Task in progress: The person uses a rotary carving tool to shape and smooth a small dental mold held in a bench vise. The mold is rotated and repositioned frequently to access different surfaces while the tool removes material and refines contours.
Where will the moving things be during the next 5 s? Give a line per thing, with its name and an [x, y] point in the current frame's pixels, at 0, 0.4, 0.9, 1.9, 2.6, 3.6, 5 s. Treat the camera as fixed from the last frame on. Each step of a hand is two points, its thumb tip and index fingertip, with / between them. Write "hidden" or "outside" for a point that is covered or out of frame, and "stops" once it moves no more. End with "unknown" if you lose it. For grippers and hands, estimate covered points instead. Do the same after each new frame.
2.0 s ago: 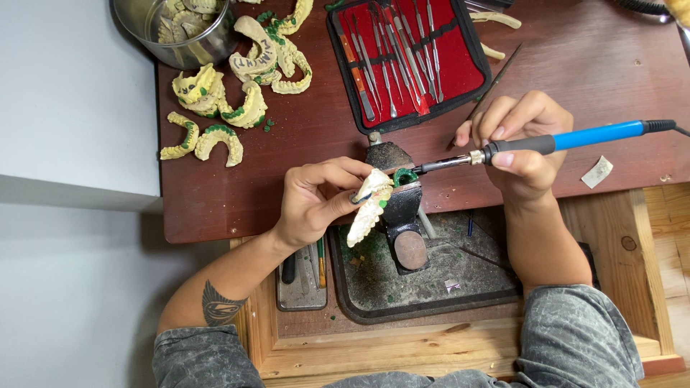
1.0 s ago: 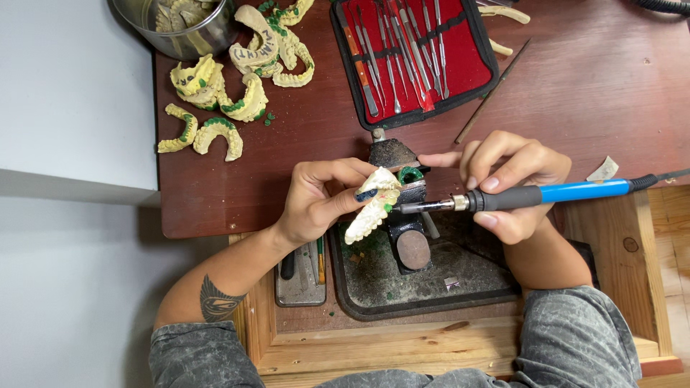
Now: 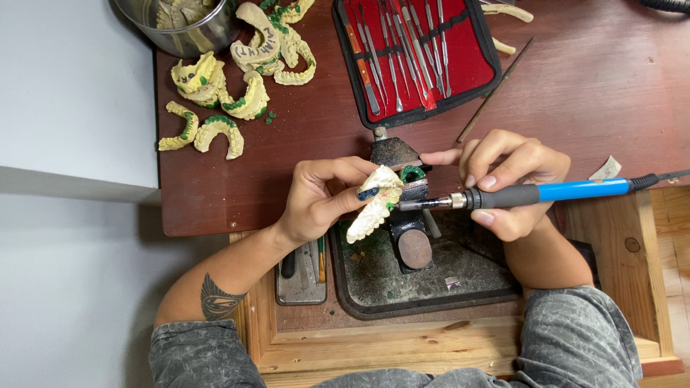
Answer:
blue and grey soldering iron: [529, 194] [529, 194] [529, 194] [529, 193] [530, 194] [530, 194] [552, 182]
right hand: [479, 211]/[491, 189] [479, 211]/[491, 189] [477, 213]/[493, 189] [477, 210]/[493, 187] [479, 212]/[492, 189] [479, 212]/[494, 189] [505, 195]/[518, 172]

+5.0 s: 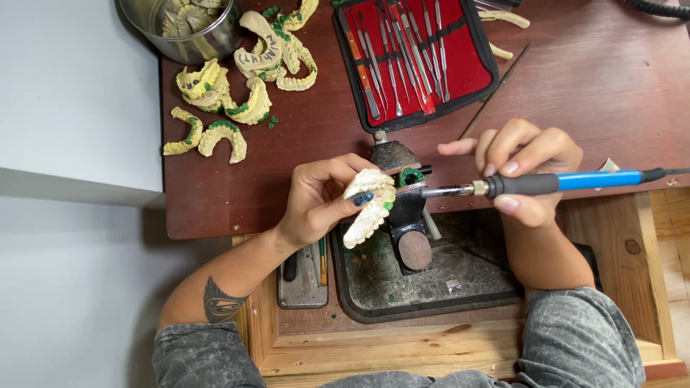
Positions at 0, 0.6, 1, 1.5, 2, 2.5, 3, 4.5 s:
cream plaster dental mold: [372, 205] [367, 198] [376, 200] [378, 205] [383, 210] [380, 206] [380, 205] [383, 213]
blue and grey soldering iron: [548, 183] [550, 148] [549, 147] [549, 147] [550, 147] [549, 147] [549, 147] [529, 188]
left hand: [365, 203]/[364, 191] [364, 200]/[372, 166] [372, 212]/[374, 178] [375, 212]/[380, 182] [378, 223]/[375, 190] [371, 217]/[377, 184] [370, 216]/[373, 183] [374, 224]/[369, 193]
right hand: [503, 196]/[515, 174] [502, 158]/[511, 138] [500, 157]/[509, 139] [501, 154]/[509, 138] [502, 155]/[510, 137] [502, 155]/[508, 137] [502, 155]/[508, 136] [480, 201]/[494, 179]

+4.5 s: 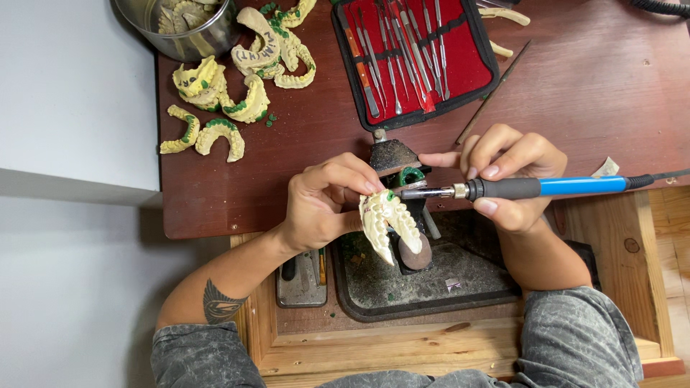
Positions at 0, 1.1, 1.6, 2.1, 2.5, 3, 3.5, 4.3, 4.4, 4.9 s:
blue and grey soldering iron: [529, 188] [530, 187] [530, 187] [549, 151] [545, 151] [546, 151] [547, 151] [536, 181] stops
left hand: [373, 224]/[368, 193] [372, 223]/[369, 191] [372, 224]/[369, 193] [372, 218]/[371, 187] [371, 214]/[374, 179] [370, 214]/[375, 179] [369, 215]/[374, 179] [369, 208]/[374, 175] [369, 209]/[374, 176] [368, 215]/[373, 181]
right hand: [480, 200]/[494, 178] [481, 199]/[496, 177] [481, 199]/[496, 177] [508, 158]/[512, 140] [501, 158]/[509, 140] [501, 159]/[507, 141] [501, 158]/[510, 140] [490, 193]/[499, 169] stops

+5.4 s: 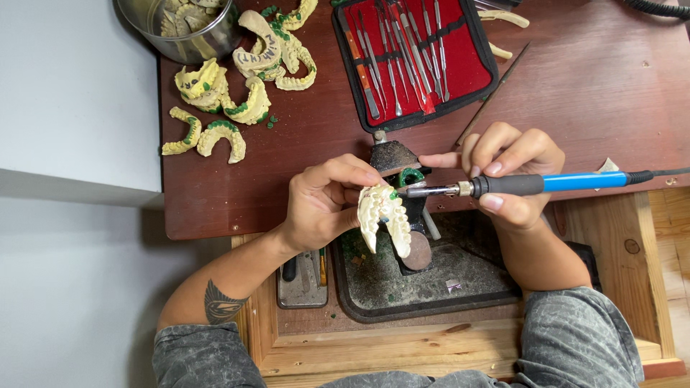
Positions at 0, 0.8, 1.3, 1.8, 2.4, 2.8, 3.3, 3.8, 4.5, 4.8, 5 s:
cream plaster dental mold: [382, 205] [382, 205] [382, 206] [382, 206] [382, 205] [382, 205] [381, 205] [375, 200] [357, 177] [355, 177] [358, 187]
blue and grey soldering iron: [533, 184] [533, 183] [534, 184] [533, 184] [533, 184] [533, 184] [533, 184] [545, 174] [572, 134] [566, 139] [554, 146]
left hand: [369, 216]/[372, 182] [369, 218]/[374, 182] [369, 217]/[374, 183] [368, 216]/[373, 182] [370, 216]/[373, 182] [370, 216]/[373, 182] [368, 217]/[373, 181] [373, 203]/[377, 177] [357, 182]/[366, 142] [354, 182]/[360, 150] [359, 189]/[364, 157]
right hand: [485, 198]/[498, 174] [486, 195]/[500, 174] [488, 195]/[500, 173] [485, 198]/[499, 174] [486, 195]/[500, 173] [485, 196]/[499, 175] [488, 195]/[500, 173] [501, 186]/[511, 162] [535, 136]/[545, 117] [527, 141]/[534, 123] [509, 155]/[516, 134]

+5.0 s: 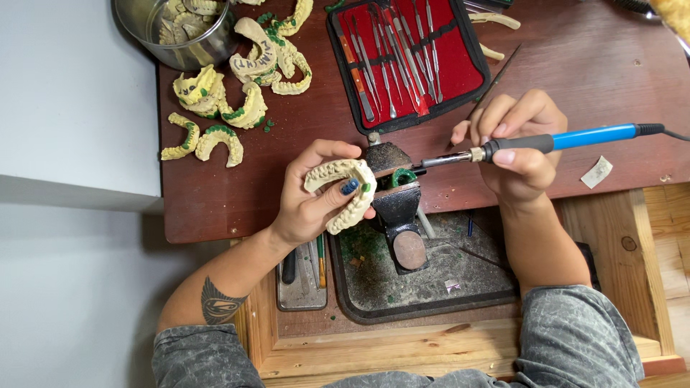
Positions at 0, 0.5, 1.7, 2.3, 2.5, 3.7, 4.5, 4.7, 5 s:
cream plaster dental mold: [351, 188] [356, 191] [363, 208] stops
blue and grey soldering iron: [542, 143] [539, 143] [535, 165] [519, 193] stops
left hand: [352, 189]/[357, 158] [363, 191]/[368, 159] [341, 256]/[359, 191] [333, 263]/[359, 196] [339, 255]/[359, 194] stops
right hand: [499, 153]/[506, 133] [493, 155]/[499, 135] [499, 181]/[500, 158] [479, 213]/[485, 188] [477, 217]/[485, 190] [473, 213]/[482, 186] stops

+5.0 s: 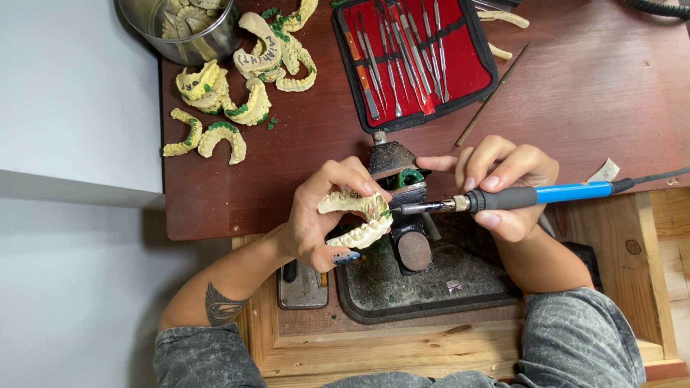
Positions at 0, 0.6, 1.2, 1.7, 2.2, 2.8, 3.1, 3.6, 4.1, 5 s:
cream plaster dental mold: [365, 212] [366, 212] [347, 196] [349, 194] [351, 193] [369, 196] stops
blue and grey soldering iron: [525, 196] [526, 195] [546, 125] [548, 133] [554, 139] stops
left hand: [346, 256]/[365, 191] [342, 259]/[363, 191] [303, 189]/[350, 193] [312, 167]/[356, 176] [322, 161]/[350, 164] [376, 218]/[373, 174] [373, 218]/[367, 174] [372, 222]/[368, 175] [377, 224]/[369, 175] [374, 220]/[364, 167]
right hand: [483, 214]/[492, 189] [483, 212]/[492, 188] [508, 133]/[521, 106] [506, 142]/[516, 119] [511, 150]/[518, 127] [505, 149]/[508, 135] [505, 151]/[509, 134] stops

